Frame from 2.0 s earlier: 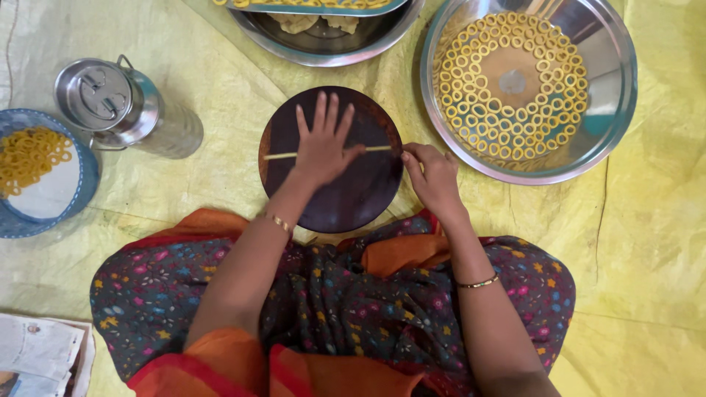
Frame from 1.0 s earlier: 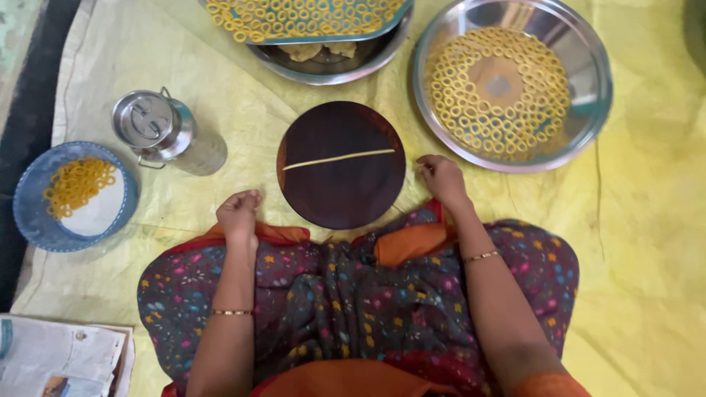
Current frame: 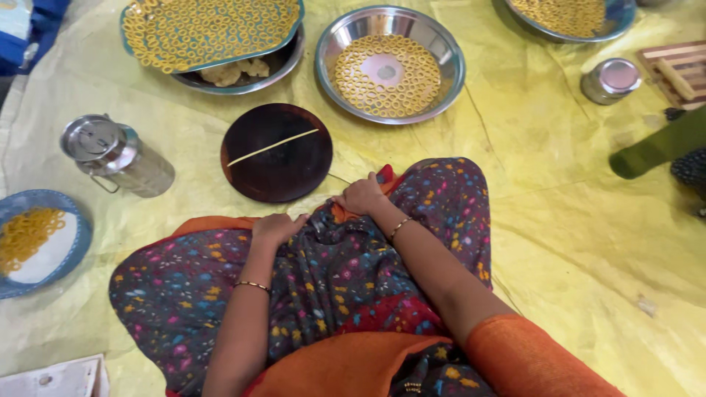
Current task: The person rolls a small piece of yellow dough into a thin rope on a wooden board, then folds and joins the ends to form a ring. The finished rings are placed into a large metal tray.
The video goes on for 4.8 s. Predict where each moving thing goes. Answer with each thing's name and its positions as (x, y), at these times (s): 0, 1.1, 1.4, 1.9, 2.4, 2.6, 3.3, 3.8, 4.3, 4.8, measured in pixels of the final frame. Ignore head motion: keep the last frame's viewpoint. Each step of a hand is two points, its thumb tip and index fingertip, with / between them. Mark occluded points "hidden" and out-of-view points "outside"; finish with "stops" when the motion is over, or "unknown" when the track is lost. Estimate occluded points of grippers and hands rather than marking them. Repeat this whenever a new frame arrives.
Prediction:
thin yellow dough rope: (274, 146) (274, 146) (278, 140) (273, 154) (278, 152) (276, 147) (275, 148) (282, 151) stops
left hand: (307, 216)/(286, 230) (307, 212)/(292, 213) (295, 139)/(277, 118) (328, 125)/(317, 100) (332, 124)/(321, 100) (332, 119)/(323, 94) (325, 120)/(315, 97) (332, 130)/(320, 106) (311, 149)/(296, 122) (284, 150)/(280, 145)
right hand: (332, 199)/(351, 202) (334, 195)/(345, 190) (348, 131)/(355, 133) (344, 105)/(347, 103) (347, 105)/(349, 103) (349, 102)/(351, 100) (348, 106)/(351, 104) (346, 110)/(349, 107) (339, 128)/(340, 121) (325, 141)/(324, 136)

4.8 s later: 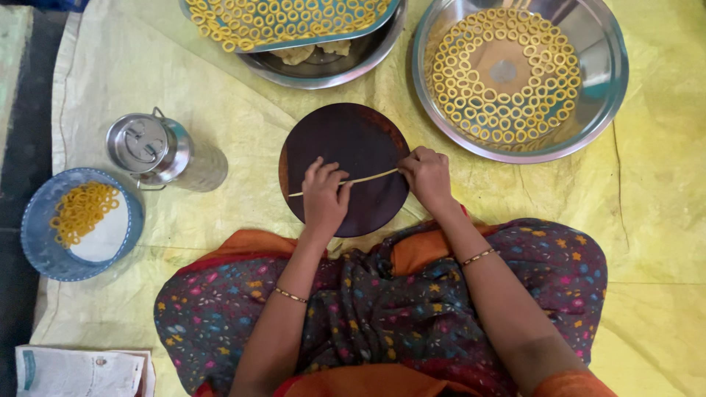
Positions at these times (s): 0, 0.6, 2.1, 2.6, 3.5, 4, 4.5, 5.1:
small yellow dough ring: hidden hidden (378, 182) (387, 172) (386, 182) (380, 189) (363, 184) (354, 176)
left hand: (348, 183)/(345, 175) (368, 180)/(364, 178) (371, 180)/(376, 183) (363, 173)/(356, 151) (372, 179)/(382, 186) (371, 183)/(378, 188) (353, 178)/(360, 184) (349, 183)/(354, 177)
right hand: (401, 171)/(400, 166) (397, 171)/(397, 163) (378, 183)/(375, 175) (391, 172)/(390, 152) (390, 179)/(385, 166) (387, 183)/(383, 163) (391, 177)/(389, 163) (386, 254)/(366, 252)

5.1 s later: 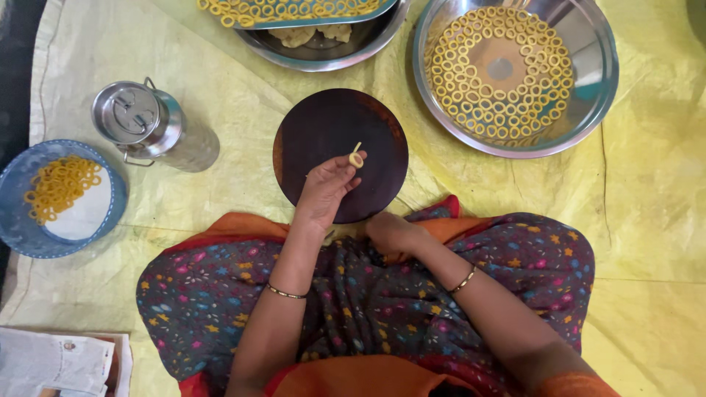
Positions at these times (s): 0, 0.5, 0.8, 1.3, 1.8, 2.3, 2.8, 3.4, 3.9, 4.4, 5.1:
small yellow dough ring: (355, 160) (352, 167) (348, 172) (343, 176) (360, 172) (436, 114) hidden hidden hidden hidden hidden
large round steel tray of dough rings: (515, 66) (515, 66) (507, 72) (496, 76) (495, 81) stops
left hand: (349, 167)/(355, 161) (343, 164)/(349, 165) (336, 166)/(348, 169) (335, 170)/(343, 174) (363, 180)/(363, 171) (444, 122)/(442, 117) (447, 110)/(447, 110) (446, 113)/(453, 113) (448, 113)/(454, 112) (446, 112)/(453, 107) (299, 185)/(296, 179)
right hand: (379, 241)/(360, 239) (422, 184)/(418, 172) (454, 142)/(451, 138) (480, 161)/(482, 156) (446, 161)/(448, 158) (505, 116)/(516, 107) (507, 112)/(517, 105) (504, 111)/(514, 104) (503, 110)/(512, 103) (501, 111)/(512, 103) (375, 165)/(369, 147)

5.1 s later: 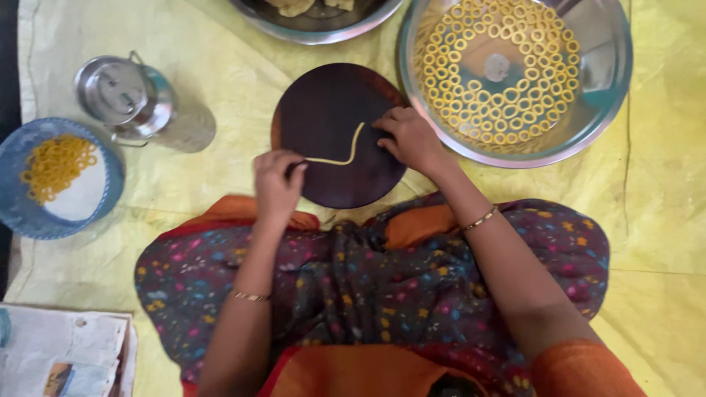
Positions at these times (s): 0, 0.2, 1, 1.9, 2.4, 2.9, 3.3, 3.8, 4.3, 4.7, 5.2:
thin yellow dough rope: (345, 162) (349, 164) (343, 165) (340, 149) (346, 162) (345, 132) (339, 133) stops
left hand: (302, 166)/(298, 159) (310, 161)/(308, 156) (310, 166)/(308, 160) (394, 131)/(377, 91) (419, 166)/(415, 120) (382, 107)/(348, 63) (314, 195)/(308, 195) (289, 179)/(290, 185) (358, 229)/(347, 219) (372, 225)/(359, 213) (377, 235)/(352, 226)
right hand: (381, 145)/(376, 126) (371, 139)/(360, 123) (371, 144)/(367, 136) (444, 131)/(449, 121) (443, 118)/(447, 108) (439, 122)/(443, 112) (405, 157)/(406, 145) (422, 181)/(419, 161) (387, 232)/(397, 223) (385, 236)/(393, 230) (379, 231)/(395, 229)

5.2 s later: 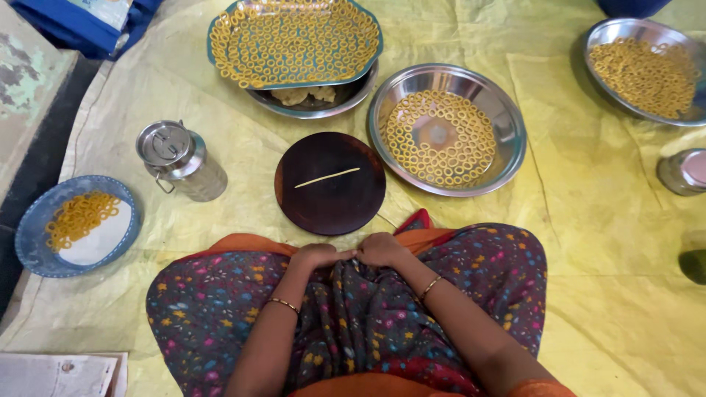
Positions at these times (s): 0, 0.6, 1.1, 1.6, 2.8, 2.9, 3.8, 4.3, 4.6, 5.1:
thin yellow dough rope: (328, 176) (328, 176) (320, 175) (323, 175) (331, 186) (332, 186) (329, 195) (331, 198) (320, 201) (324, 200)
left hand: (355, 255)/(331, 259) (320, 195)/(317, 195) (312, 186)/(312, 186) (312, 177)/(311, 174) (329, 186)/(334, 190) (328, 185)/(334, 190) (338, 190)/(340, 187) (337, 192)/(339, 189) (329, 190)/(333, 191) (332, 193)/(335, 196)
right hand: (356, 253)/(368, 254) (356, 174)/(354, 166) (353, 171)/(351, 161) (352, 168)/(350, 164) (359, 184)/(358, 180) (361, 185)/(359, 180) (348, 189)/(350, 180) (344, 194)/(351, 182) (343, 193)/(340, 176) (336, 194)/(335, 187)

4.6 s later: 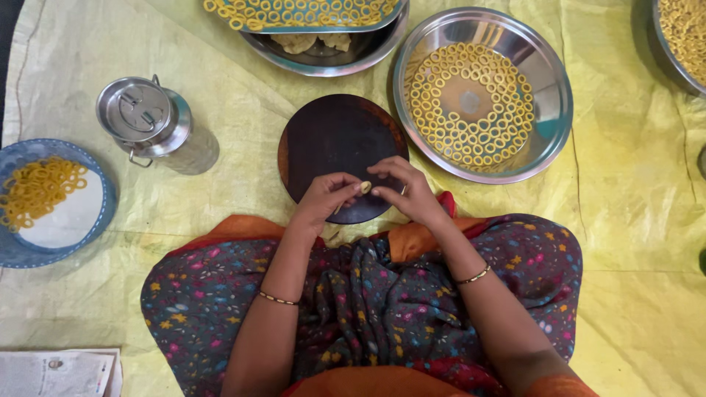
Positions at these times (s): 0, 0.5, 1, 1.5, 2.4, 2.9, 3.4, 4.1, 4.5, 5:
thin yellow dough rope: (347, 200) (352, 198) (337, 180) (322, 162) (311, 171) stops
small yellow dough ring: (365, 187) (370, 183) (375, 179) (372, 174) (367, 184) (351, 176) (346, 176) (345, 173) (345, 173) (345, 182)
left hand: (358, 186)/(362, 186) (362, 190)/(364, 192) (361, 184)/(358, 183) (369, 169)/(365, 154) (363, 186)/(365, 186) (346, 181)/(349, 173) (336, 175)/(340, 174) (344, 179)/(348, 170) (339, 177)/(348, 169) (335, 173)/(345, 177)
right hand: (377, 193)/(374, 173) (369, 196)/(368, 187) (379, 181)/(377, 176) (378, 175)/(376, 159) (370, 180)/(367, 165) (369, 203)/(368, 192) (367, 210)/(366, 200) (363, 212)/(364, 200) stops

